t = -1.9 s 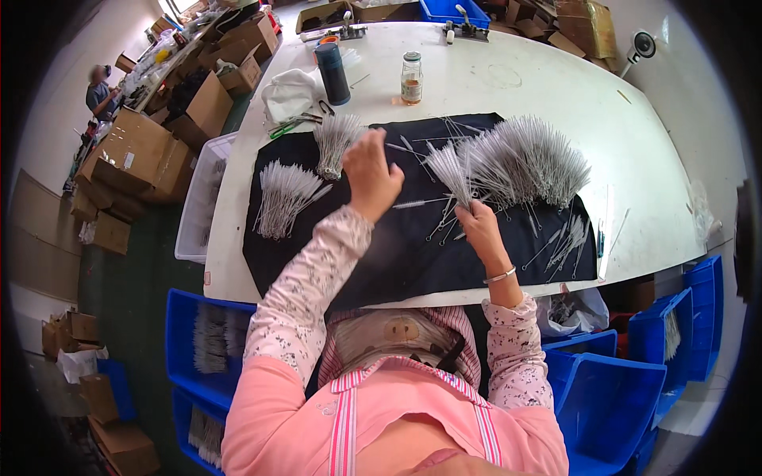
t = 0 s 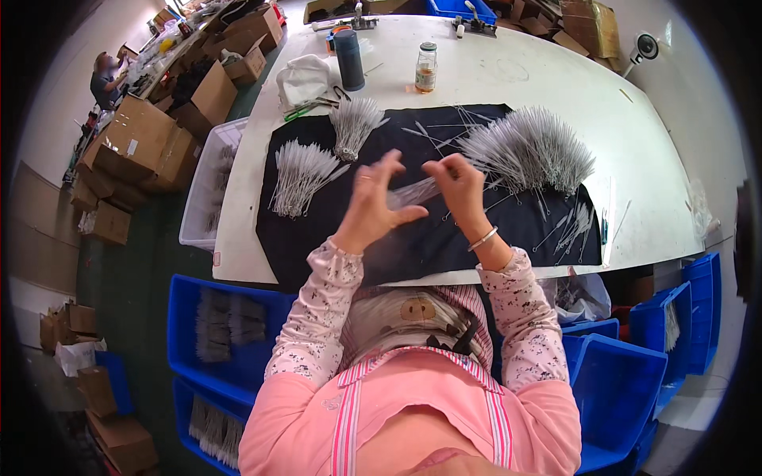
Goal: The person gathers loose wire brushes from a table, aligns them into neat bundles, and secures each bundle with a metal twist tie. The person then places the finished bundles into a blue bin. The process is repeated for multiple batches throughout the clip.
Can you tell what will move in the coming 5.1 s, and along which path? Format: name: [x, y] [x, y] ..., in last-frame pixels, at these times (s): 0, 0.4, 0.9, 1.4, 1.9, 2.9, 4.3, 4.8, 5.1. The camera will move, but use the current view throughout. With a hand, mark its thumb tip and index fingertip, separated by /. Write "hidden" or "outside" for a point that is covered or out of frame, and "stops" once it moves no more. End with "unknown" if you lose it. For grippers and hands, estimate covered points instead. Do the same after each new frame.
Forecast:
handful of white wire brushes: [413, 193] [388, 196] [387, 201] [396, 206] [388, 203] [414, 204] [409, 205] [404, 203] [415, 202]
single wire brush: hidden hidden hidden [423, 212] [428, 190] hidden hidden hidden hidden
left hand: [412, 194]/[397, 161] [418, 224]/[418, 212] [409, 236]/[414, 231] [413, 243]/[419, 231] [407, 223]/[418, 225] [417, 228]/[417, 234] [420, 226]/[416, 231] [422, 223]/[415, 231] [430, 230]/[419, 233]
right hand: [429, 168]/[436, 172] [442, 199]/[430, 214] [432, 198]/[433, 190] [430, 193]/[431, 197] [430, 240]/[434, 239] [425, 209]/[419, 213] [414, 214]/[416, 214] [436, 205]/[423, 207] [423, 216]/[419, 219]

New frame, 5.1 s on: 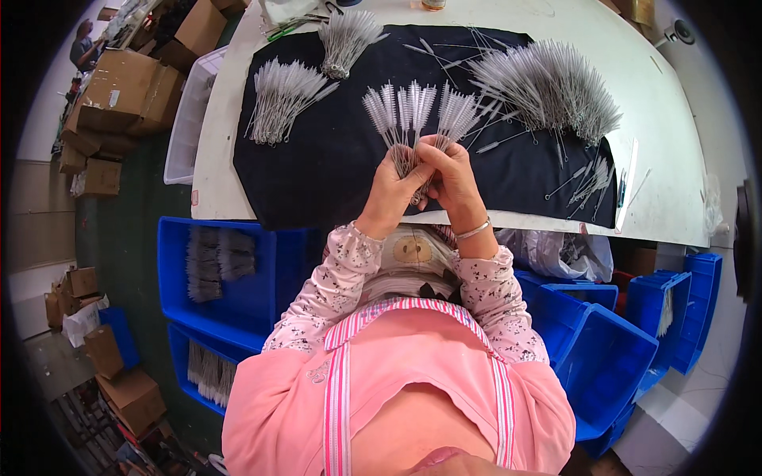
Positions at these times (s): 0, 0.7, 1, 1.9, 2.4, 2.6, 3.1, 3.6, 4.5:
handful of white wire brushes: [414, 126] [417, 123] [425, 129] [423, 131] [397, 133] [412, 129] [464, 134] [434, 159] [419, 139]
single wire brush: hidden hidden hidden hidden [523, 195] [562, 184] hidden hidden hidden
left hand: [431, 161]/[418, 163] [429, 158]/[433, 148] [435, 173]/[438, 165] [435, 172]/[446, 159] [418, 149]/[418, 144] [434, 150]/[438, 144] [449, 171]/[441, 149] [439, 209]/[444, 211] [421, 190]/[423, 167]
right hand: [423, 143]/[419, 146] [438, 130]/[423, 127] [430, 145]/[423, 145] [472, 113]/[475, 90] [557, 193]/[550, 190] [594, 165]/[587, 165] [445, 136]/[474, 110] [456, 108]/[459, 65] [421, 158]/[416, 157]

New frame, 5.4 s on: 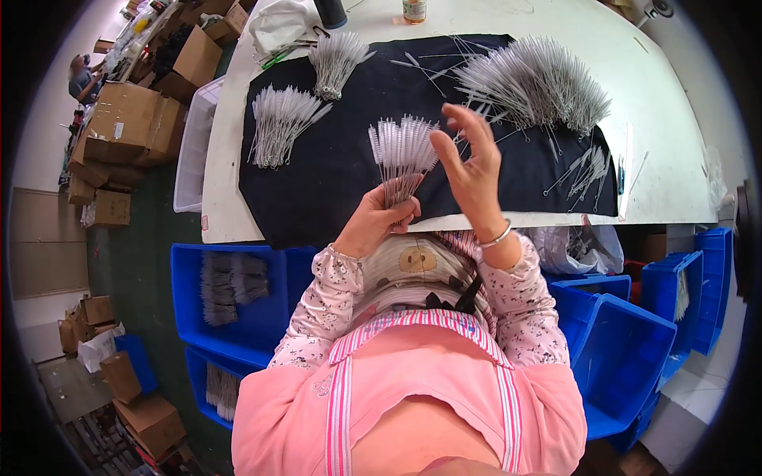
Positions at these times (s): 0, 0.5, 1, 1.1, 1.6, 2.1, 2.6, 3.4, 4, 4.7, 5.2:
handful of white wire brushes: [402, 157] [411, 161] [419, 152] [416, 151] [414, 150] [398, 141] [402, 142] [381, 136] [405, 134] [417, 142] [331, 56]
single wire brush: hidden [423, 143] [521, 107] [534, 135] hidden hidden hidden hidden hidden hidden hidden
left hand: [413, 204]/[419, 182] [413, 210]/[419, 186] [421, 196]/[426, 183] [420, 194]/[424, 179] [423, 194]/[427, 179] [417, 185]/[418, 165] [414, 175]/[416, 172] [377, 160]/[391, 163] [375, 161]/[395, 163] [421, 170]/[420, 183] [347, 62]/[307, 69]
right hand: [433, 137]/[448, 110] [438, 125]/[433, 123] [572, 79]/[561, 74] [591, 103]/[584, 102] [571, 103]/[556, 82] [525, 111]/[526, 89] [427, 157]/[424, 157] [398, 143]/[394, 145] [396, 147]/[393, 147] [417, 151]/[401, 152] [461, 154]/[447, 157]

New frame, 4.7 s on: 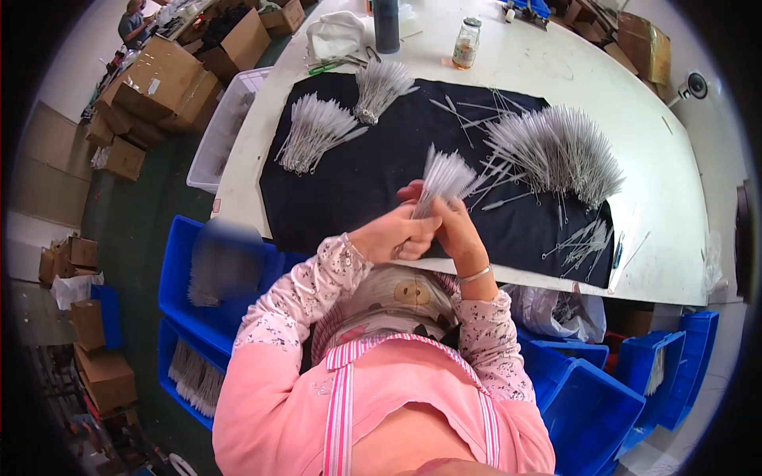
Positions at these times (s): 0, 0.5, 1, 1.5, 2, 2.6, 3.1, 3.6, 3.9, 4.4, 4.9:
handful of white wire brushes: [439, 186] [376, 80] hidden hidden hidden hidden hidden hidden hidden hidden hidden
bundle of white wire brushes: [313, 132] [313, 132] [313, 132] [313, 132] [310, 124] [316, 124] [317, 126] [293, 121] [271, 115] [273, 118] [290, 123]
left hand: [437, 212]/[433, 224] [390, 90]/[351, 86] [408, 93]/[366, 76] [510, 169]/[513, 161] [334, 148]/[342, 144] [333, 138]/[312, 113] [327, 152]/[289, 111] [297, 136]/[286, 118] [279, 123]/[279, 122] [285, 127]/[284, 128] [293, 137]/[287, 126]
right hand: [437, 194]/[422, 190] [475, 205]/[462, 204] [522, 182]/[538, 174] [531, 171]/[545, 163] [521, 154]/[534, 148] [384, 183]/[388, 174] [344, 145]/[345, 148] [337, 155]/[342, 155] [337, 154]/[342, 154] [304, 133]/[304, 139] [301, 119]/[281, 133]

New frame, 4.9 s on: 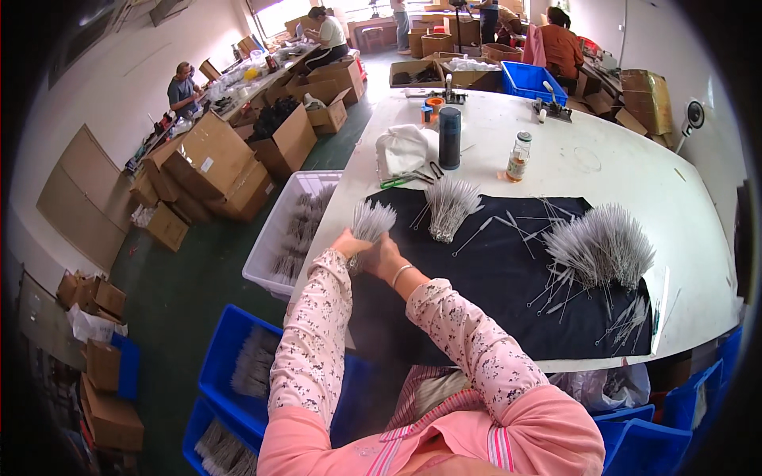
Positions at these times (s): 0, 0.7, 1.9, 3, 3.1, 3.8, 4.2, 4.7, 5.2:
bundle of white wire brushes: [369, 231] [342, 241] [381, 299] [346, 341] [317, 352] [285, 402] [286, 395] [292, 384] [289, 388]
left hand: [371, 245]/[362, 233] [363, 236]/[370, 231] [395, 260]/[407, 244] [398, 320]/[419, 312] [374, 337]/[386, 329] [298, 396]/[295, 398] [299, 390]/[290, 411] [305, 377]/[287, 390] [303, 387]/[283, 395]
right hand: [382, 230]/[360, 240] [365, 256]/[378, 239] [375, 260]/[393, 255] [412, 377]/[407, 356] [397, 397]/[385, 370] [312, 322]/[295, 303] [315, 323]/[295, 306] [320, 318]/[300, 301] [311, 325]/[294, 302]

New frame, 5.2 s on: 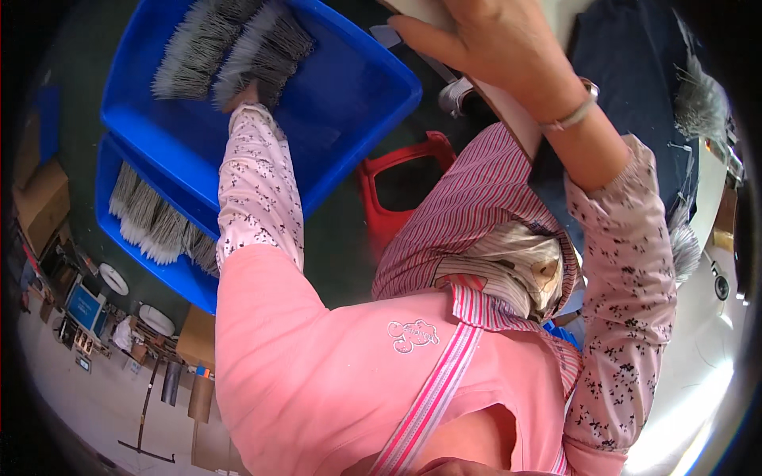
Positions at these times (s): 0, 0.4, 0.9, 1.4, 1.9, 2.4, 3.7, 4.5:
bundle of white wire brushes: [700, 107] [700, 107] [700, 107] [692, 96] [690, 80] hidden [663, 267] hidden
left hand: [261, 79]/[226, 90] [162, 12]/[147, 32] unknown
right hand: [411, 18]/outside [350, 28]/outside [629, 179]/[626, 177] [611, 172]/[622, 167] [620, 166]/[622, 157] [685, 95]/[681, 80] [682, 187]/[675, 181] [664, 191]/[660, 193]

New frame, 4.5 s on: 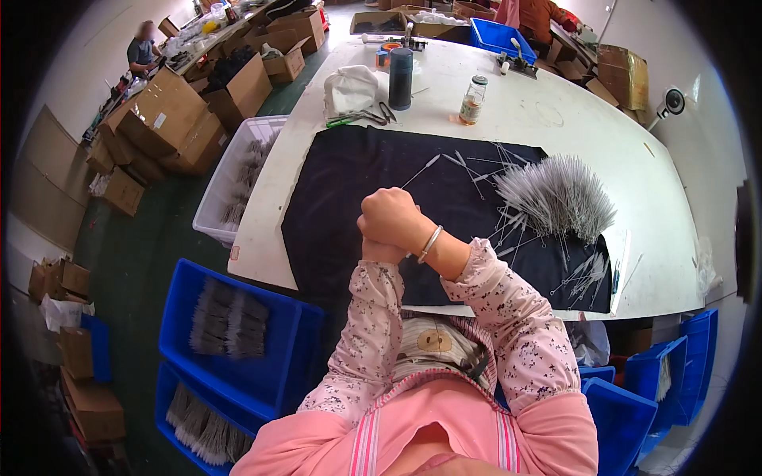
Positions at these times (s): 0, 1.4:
left hand: [384, 183]/[392, 189] [278, 267]/[287, 268]
right hand: [367, 221]/[378, 222] [301, 294]/[289, 287]

